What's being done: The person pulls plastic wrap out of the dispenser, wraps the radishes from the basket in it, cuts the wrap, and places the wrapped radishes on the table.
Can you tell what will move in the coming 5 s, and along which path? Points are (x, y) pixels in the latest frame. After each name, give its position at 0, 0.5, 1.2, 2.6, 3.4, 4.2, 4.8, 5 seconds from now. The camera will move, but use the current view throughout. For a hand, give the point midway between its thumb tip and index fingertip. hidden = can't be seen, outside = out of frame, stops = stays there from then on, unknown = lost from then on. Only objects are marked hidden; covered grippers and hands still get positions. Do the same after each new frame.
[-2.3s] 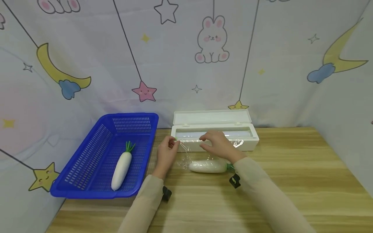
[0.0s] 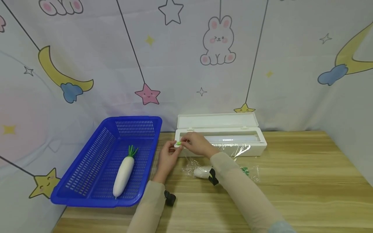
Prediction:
green slide cutter: (178, 143) (179, 143) (182, 143) (223, 141) (245, 141) (258, 140) (264, 139) (263, 140)
right hand: (178, 143) (178, 143) (180, 144) (221, 141) (242, 141) (256, 140) (259, 140) (261, 140)

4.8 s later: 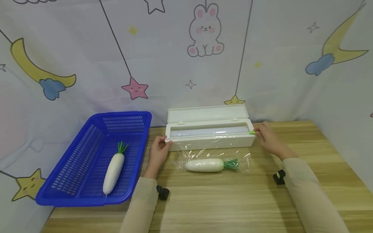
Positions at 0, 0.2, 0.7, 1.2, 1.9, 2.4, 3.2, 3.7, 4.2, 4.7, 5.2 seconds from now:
clear plastic wrap sheet: (211, 155) (211, 155) (211, 155) (216, 155) (217, 151) (218, 151) (220, 167) (225, 178) (222, 184) (219, 185) (218, 181)
left hand: (167, 140) (167, 139) (166, 138) (171, 139) (172, 140) (171, 140) (168, 151) (167, 168) (166, 189) (169, 194) (171, 188)
right hand: (249, 132) (251, 132) (251, 131) (246, 135) (244, 136) (247, 135) (253, 151) (258, 169) (258, 192) (254, 192) (251, 187)

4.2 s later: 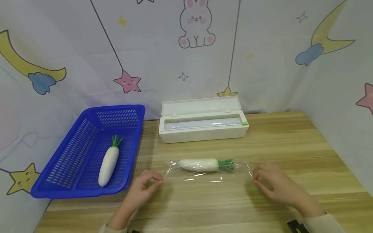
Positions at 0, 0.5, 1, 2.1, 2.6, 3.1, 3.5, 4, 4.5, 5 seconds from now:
clear plastic wrap sheet: (207, 171) (207, 171) (207, 169) (205, 167) (205, 163) (207, 161) (207, 158) (207, 157) (208, 159) (208, 161)
left hand: (160, 181) (164, 185) (166, 179) (190, 167) (188, 161) (182, 157) (181, 158) (179, 160) (178, 166) (176, 169)
right hand: (249, 180) (245, 181) (243, 176) (210, 167) (213, 160) (226, 157) (230, 155) (232, 152) (235, 150) (236, 153)

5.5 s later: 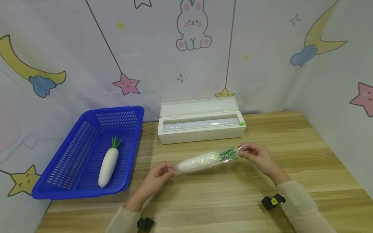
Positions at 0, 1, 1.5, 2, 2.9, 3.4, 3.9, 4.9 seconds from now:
clear plastic wrap sheet: (207, 161) (212, 168) (213, 168) (214, 167) (213, 164) stops
left hand: (172, 170) (182, 185) (180, 185) (182, 185) (180, 180) (179, 177) (180, 176) (180, 179)
right hand: (234, 150) (237, 149) (238, 148) (237, 146) (239, 146) stops

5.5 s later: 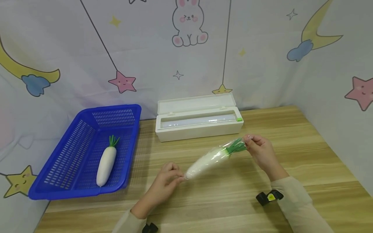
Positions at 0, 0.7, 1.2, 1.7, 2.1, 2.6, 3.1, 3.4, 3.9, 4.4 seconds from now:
clear plastic wrap sheet: (214, 159) (219, 161) (230, 163) (258, 165) (265, 165) (266, 166) (267, 166) (267, 166) (258, 170) (258, 170)
left hand: (182, 178) (188, 184) (201, 185) (241, 193) (259, 195) (267, 197) (270, 196) (272, 198) (261, 194) (232, 176)
right hand: (240, 139) (241, 138) (248, 137) (261, 133) (259, 132) (258, 134) (258, 137) (258, 137) (259, 135) (249, 129)

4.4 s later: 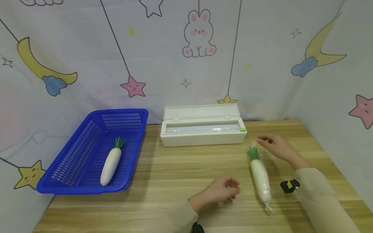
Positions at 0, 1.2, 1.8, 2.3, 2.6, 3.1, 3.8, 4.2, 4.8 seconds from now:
clear plastic wrap sheet: hidden (202, 131) (203, 131) (203, 130) (203, 129) (203, 126) (202, 122) (203, 118) (202, 111)
left hand: (234, 184) (167, 131) (167, 132) (168, 132) (167, 130) (165, 123) (161, 115) (161, 107) (157, 95)
right hand: (253, 138) (231, 130) (232, 130) (232, 128) (233, 127) (234, 121) (237, 111) (239, 104) (241, 90)

